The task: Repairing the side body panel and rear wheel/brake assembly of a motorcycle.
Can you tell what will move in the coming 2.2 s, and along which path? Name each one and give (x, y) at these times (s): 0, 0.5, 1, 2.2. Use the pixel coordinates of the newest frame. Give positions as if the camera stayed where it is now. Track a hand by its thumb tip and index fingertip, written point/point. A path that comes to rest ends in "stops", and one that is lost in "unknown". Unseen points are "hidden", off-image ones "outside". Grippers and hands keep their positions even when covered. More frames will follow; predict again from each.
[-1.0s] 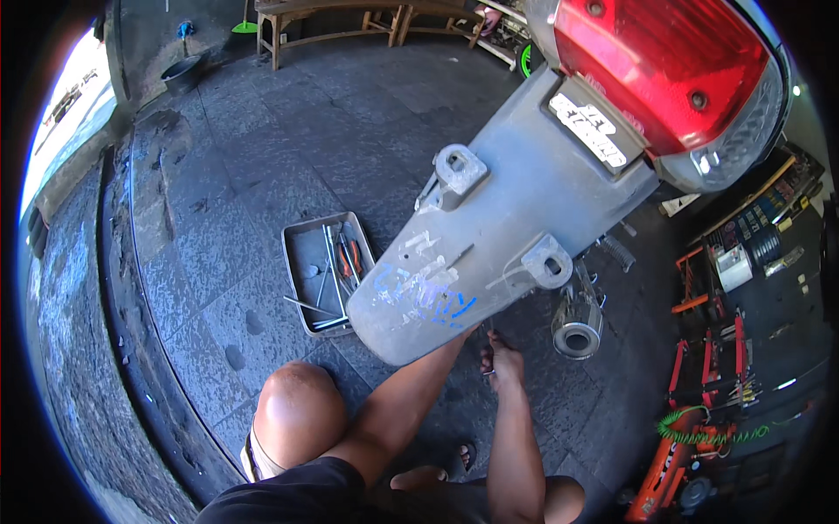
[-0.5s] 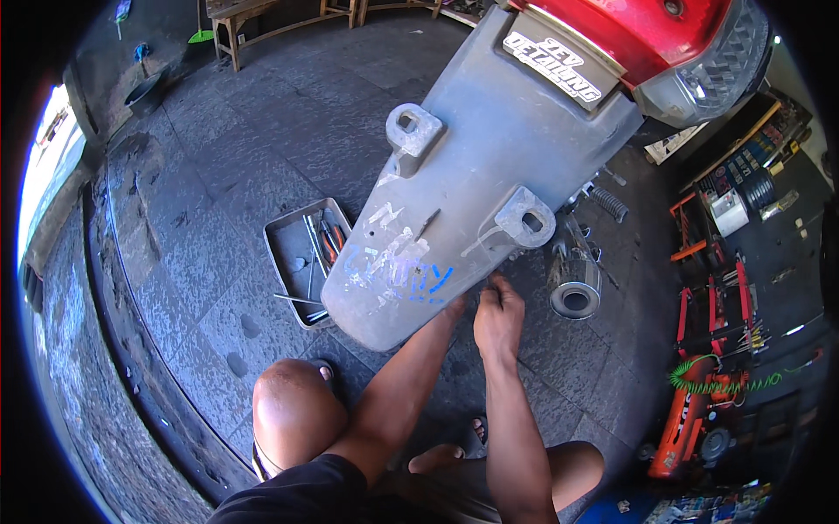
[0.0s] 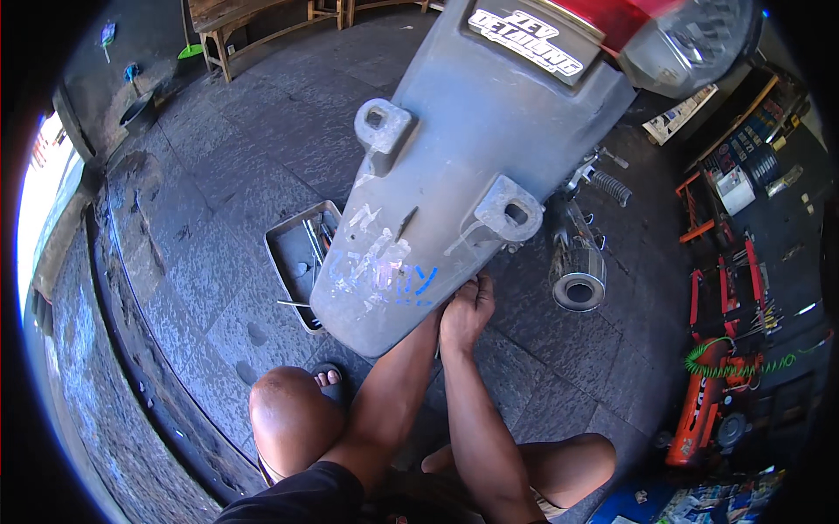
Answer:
metal T-handle socket wrench: (461, 331) (442, 345) (438, 339) (487, 305)
left hand: (471, 238)/(463, 229) (470, 247)/(471, 239) (462, 249)/(461, 242) (484, 241)/(476, 240)
right hand: (469, 279)/(465, 266) (470, 266)/(465, 254) (469, 264)/(464, 249) (485, 324)/(472, 325)

